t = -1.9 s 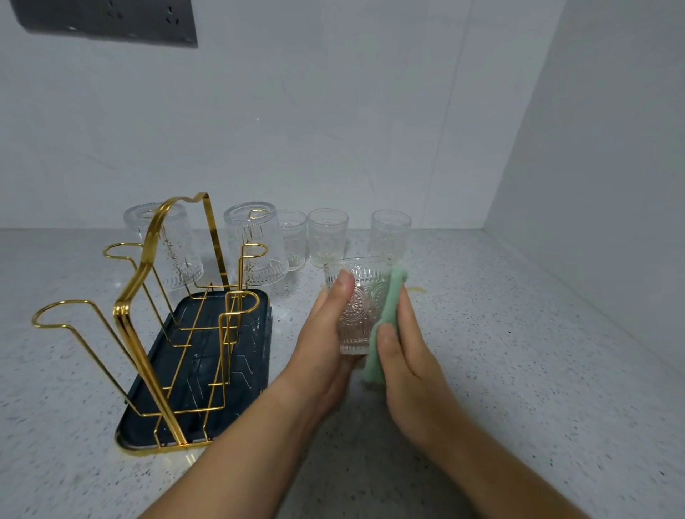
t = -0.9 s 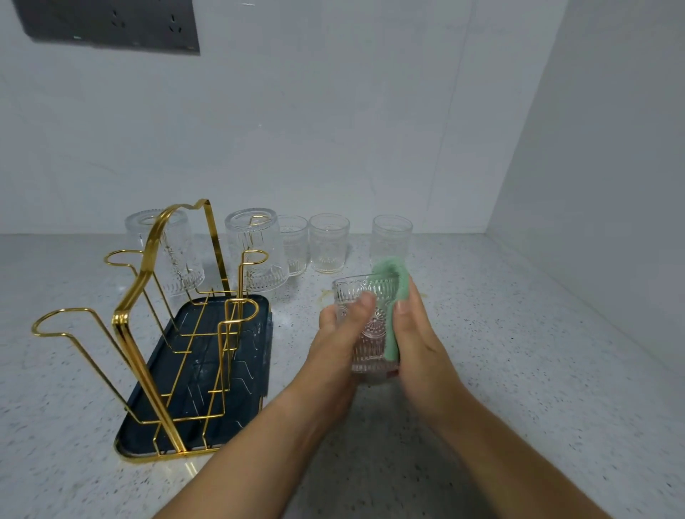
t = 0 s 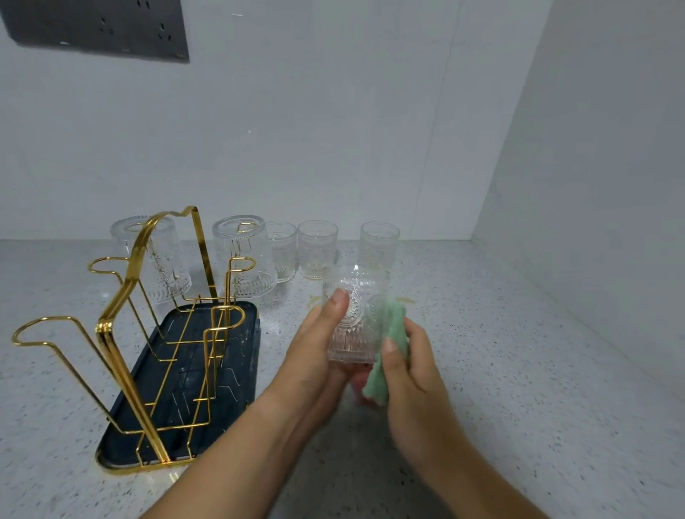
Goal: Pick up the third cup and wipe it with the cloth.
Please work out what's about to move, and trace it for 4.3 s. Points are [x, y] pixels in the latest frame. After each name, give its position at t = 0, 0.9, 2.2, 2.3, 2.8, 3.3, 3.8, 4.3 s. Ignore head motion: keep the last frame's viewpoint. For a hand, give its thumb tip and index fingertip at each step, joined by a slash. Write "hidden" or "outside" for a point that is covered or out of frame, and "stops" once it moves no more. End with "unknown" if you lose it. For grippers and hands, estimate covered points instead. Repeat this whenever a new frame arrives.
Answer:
clear patterned glass cup: [355, 314] [374, 321] [390, 346] [385, 344] [381, 347] [381, 324] [383, 327] [377, 336]
green and pink cloth: [390, 349] [425, 329] [397, 362] [383, 360] [379, 331] [387, 325] [391, 337] [387, 353]
left hand: [356, 288]/[367, 302] [363, 292]/[372, 309] [385, 306]/[396, 329] [374, 299]/[376, 328] [374, 305]/[402, 333] [371, 306]/[374, 307] [359, 290]/[410, 323] [361, 300]/[391, 342]
right hand: [383, 333]/[370, 317] [406, 359]/[380, 305] [398, 426]/[370, 395] [392, 410]/[366, 392] [398, 427]/[367, 386] [367, 337]/[365, 354] [372, 349]/[397, 372] [362, 375]/[369, 407]

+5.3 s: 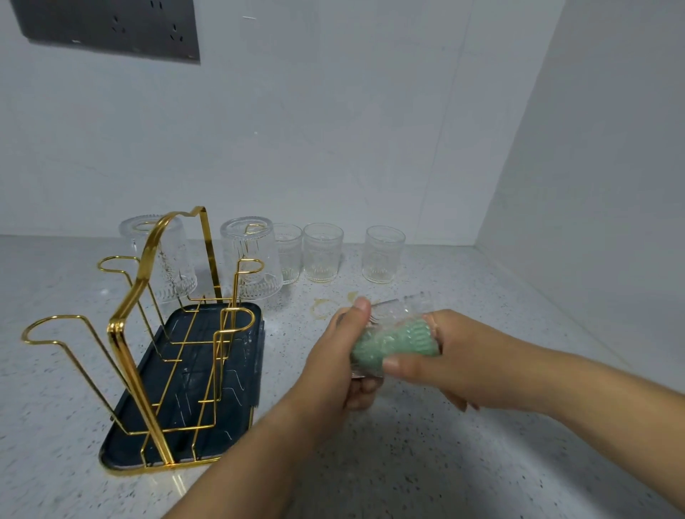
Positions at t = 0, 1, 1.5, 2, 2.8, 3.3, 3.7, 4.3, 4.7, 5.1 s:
clear patterned glass cup: [391, 336] [394, 339] [394, 343] [378, 326] [358, 320] [370, 318] [378, 325] [373, 334] [369, 331] [369, 319]
green and pink cloth: [396, 345] [391, 358] [396, 351] [395, 340] [408, 342] [410, 313] [410, 343] [405, 341] [391, 331] [410, 317]
left hand: [371, 298]/[385, 333] [384, 306]/[404, 337] [372, 304]/[393, 344] [360, 293]/[390, 324] [346, 293]/[361, 308] [379, 315]/[355, 299] [361, 292]/[397, 323] [364, 295]/[412, 326] [352, 293]/[385, 331] [374, 301]/[359, 303]
right hand: [377, 360]/[390, 375] [382, 366]/[369, 375] [388, 438]/[362, 382] [388, 369]/[375, 353] [400, 315]/[382, 319] [406, 267]/[389, 309] [410, 308]/[413, 344] [410, 305]/[414, 346] [394, 297]/[399, 340] [415, 268]/[405, 315]

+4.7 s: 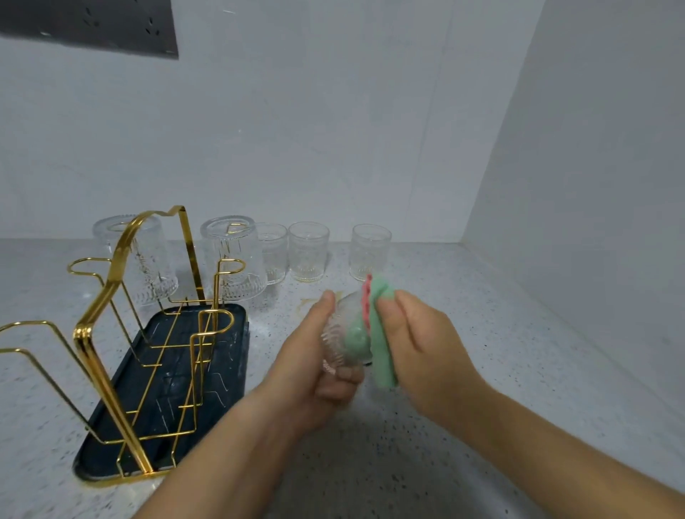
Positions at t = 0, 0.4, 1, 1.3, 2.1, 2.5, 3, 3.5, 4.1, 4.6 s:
clear patterned glass cup: [354, 331] [353, 318] [359, 325] [361, 328] [355, 301] [377, 302] [355, 300] [342, 306] [346, 307] [334, 302]
green and pink cloth: [376, 330] [396, 315] [401, 320] [404, 327] [371, 350] [394, 352] [385, 370] [366, 352] [394, 321] [369, 377]
left hand: [336, 293]/[370, 330] [357, 300]/[344, 302] [375, 308]/[359, 317] [343, 290]/[393, 332] [388, 306]/[378, 303] [435, 308]/[395, 283] [401, 304]/[364, 282] [350, 275]/[351, 279] [379, 295]/[373, 288] [375, 300]/[355, 300]
right hand: [378, 295]/[384, 338] [399, 266]/[389, 313] [403, 272]/[400, 322] [407, 290]/[404, 327] [391, 337]/[400, 285] [426, 310]/[411, 282] [405, 318]/[350, 314] [393, 310]/[338, 298] [407, 284]/[364, 276] [386, 325]/[328, 330]

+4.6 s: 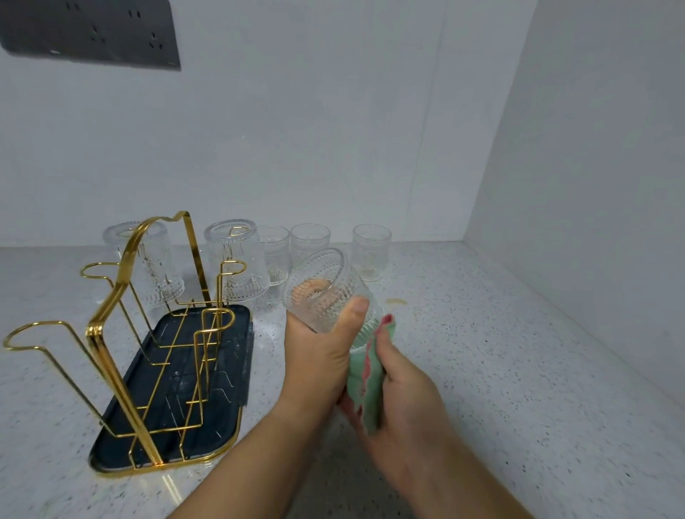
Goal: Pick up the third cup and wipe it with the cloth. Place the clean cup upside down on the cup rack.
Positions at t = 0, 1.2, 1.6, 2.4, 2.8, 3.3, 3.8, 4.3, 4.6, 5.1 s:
clear patterned glass cup: [332, 300] [350, 355] [356, 320] [357, 255] [264, 204] [229, 246] [231, 282] [229, 297] [234, 299] [234, 299]
green and pink cloth: [370, 373] [405, 382] [412, 398] stops
left hand: [370, 297]/[352, 298] [394, 331]/[352, 336] [370, 305]/[347, 303] [380, 265]/[369, 215] [272, 214]/[256, 170] [242, 244]/[219, 218] [232, 264]/[213, 250] [229, 284]/[193, 267] [236, 273]/[225, 241] [370, 242]/[336, 209]
right hand: [382, 321]/[327, 328] [397, 398]/[387, 382] [375, 360]/[379, 306] [372, 212]/[380, 189] [251, 163]/[264, 163] [223, 212]/[226, 206] [227, 242]/[225, 229] [220, 279]/[222, 252] [229, 267]/[247, 247] [384, 255]/[383, 254]

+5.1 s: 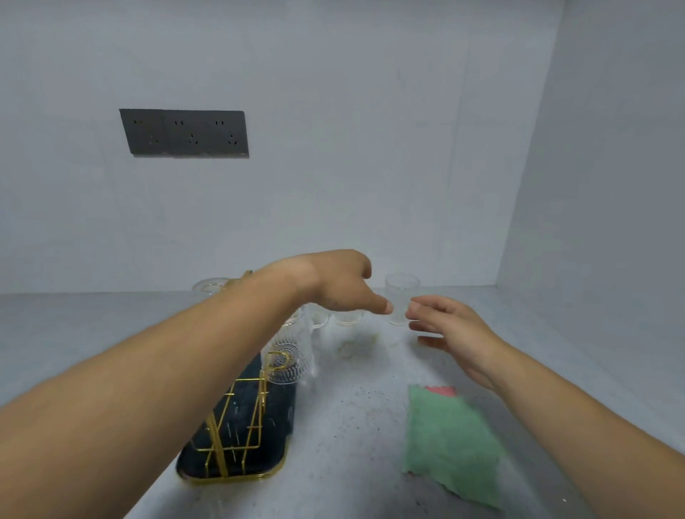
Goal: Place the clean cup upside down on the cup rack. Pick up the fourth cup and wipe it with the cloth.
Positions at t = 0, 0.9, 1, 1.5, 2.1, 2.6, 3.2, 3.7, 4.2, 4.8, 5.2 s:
green and pink cloth: [452, 442] [452, 442] [452, 442] [452, 442] [439, 432] [442, 420] [414, 398] [420, 369] [418, 393] [420, 348] [409, 395]
clear patterned glass cup: [402, 297] [402, 297] [402, 297] [410, 337] [377, 366] [386, 371] [383, 369] [381, 369] [384, 364] [389, 368] [384, 362]
left hand: [393, 299]/[366, 269] [421, 288]/[385, 288] [412, 300]/[397, 292] [421, 338]/[411, 326] [398, 360]/[370, 345] [398, 368]/[380, 352] [397, 365]/[383, 353] [376, 350]/[392, 348] [378, 345]/[389, 346] [379, 345]/[403, 349] [383, 342]/[393, 347]
right hand: [408, 307]/[408, 305] [435, 279]/[419, 289] [434, 281]/[415, 289] [448, 314]/[421, 321] [407, 437]/[412, 420] [409, 448]/[418, 446] [424, 361]/[408, 355] [409, 327]/[376, 343] [395, 339]/[362, 346] [418, 317]/[391, 315] [404, 359]/[379, 354]

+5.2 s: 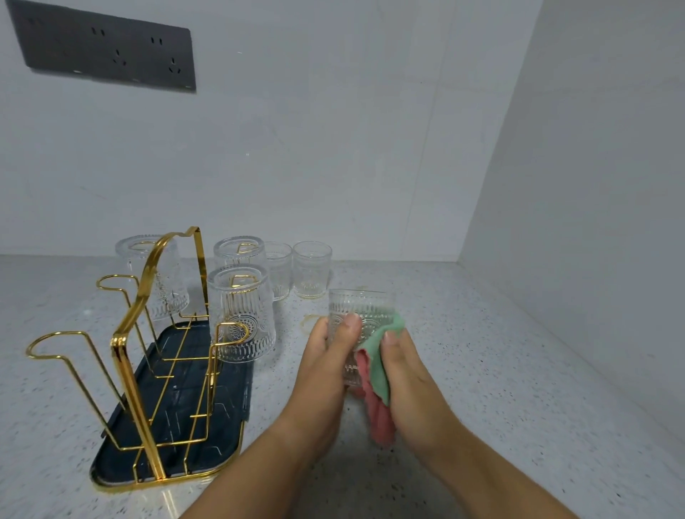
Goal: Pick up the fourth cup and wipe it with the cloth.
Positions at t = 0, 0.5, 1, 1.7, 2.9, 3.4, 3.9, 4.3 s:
green and pink cloth: [378, 371] [364, 362] [368, 336] [372, 346] [362, 345] [371, 362] [396, 319] [402, 335]
clear patterned glass cup: [361, 335] [349, 333] [341, 342] [350, 344] [353, 336] [352, 336] [378, 341] [376, 343]
left hand: [363, 311]/[368, 319] [351, 310]/[355, 320] [368, 315]/[366, 317] [361, 313]/[371, 324] [316, 310]/[367, 321] [375, 317]/[371, 332] [390, 345]/[396, 328] [388, 349]/[375, 326]
right hand: [387, 331]/[355, 326] [357, 342]/[361, 301] [369, 307]/[347, 305] [365, 324]/[369, 293] [361, 320]/[366, 291] [364, 362]/[387, 310] [402, 292]/[386, 302] [403, 316]/[404, 344]

